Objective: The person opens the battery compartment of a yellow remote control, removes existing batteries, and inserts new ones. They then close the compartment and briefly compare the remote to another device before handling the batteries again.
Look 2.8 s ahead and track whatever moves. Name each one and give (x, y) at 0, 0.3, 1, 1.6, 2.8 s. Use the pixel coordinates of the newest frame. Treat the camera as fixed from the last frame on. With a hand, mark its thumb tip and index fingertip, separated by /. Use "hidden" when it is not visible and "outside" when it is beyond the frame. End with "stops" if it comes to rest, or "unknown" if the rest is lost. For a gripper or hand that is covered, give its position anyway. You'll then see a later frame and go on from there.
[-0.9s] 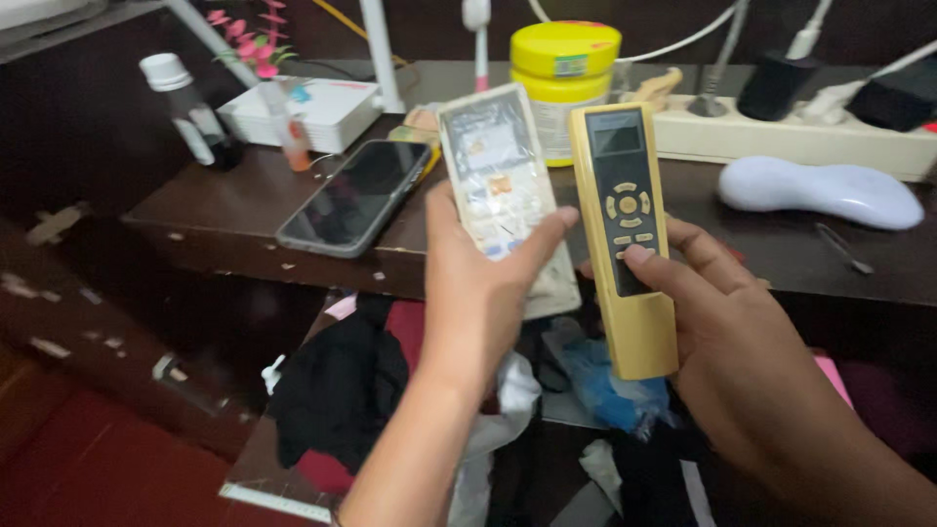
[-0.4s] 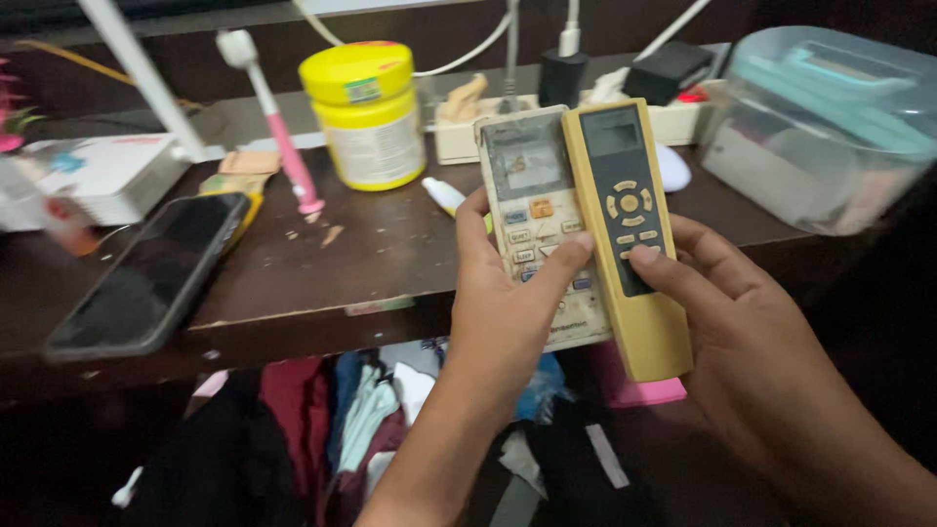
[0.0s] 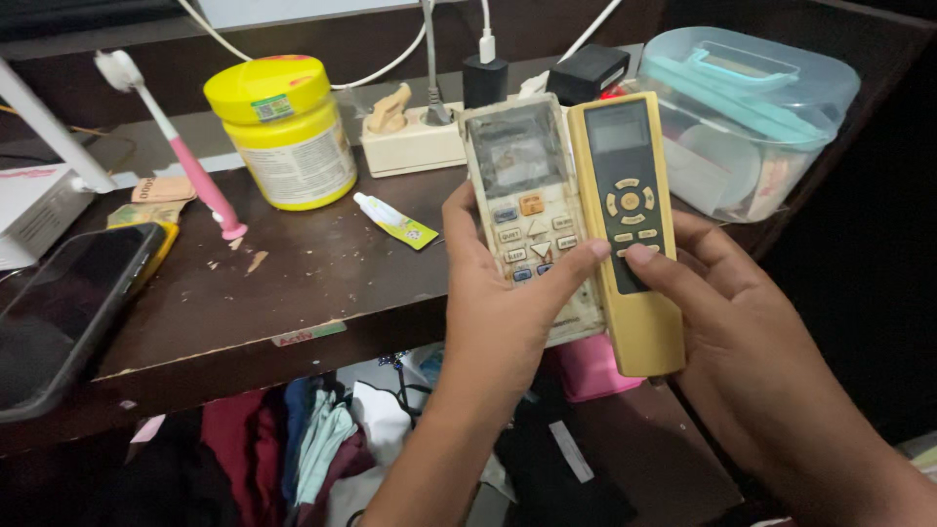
yellow remote control: (628, 234) (650, 226) (704, 222) (608, 209) (370, 244)
white remote control: (534, 222) (554, 215) (603, 207) (517, 211) (316, 267)
left hand: (599, 244)/(508, 172) (617, 244)/(528, 169) (670, 236)/(578, 157) (587, 222)/(486, 174) (317, 290)/(255, 250)
right hand: (647, 251)/(631, 240) (663, 244)/(650, 224) (725, 246)/(713, 235) (632, 225)/(609, 204) (380, 256)/(381, 215)

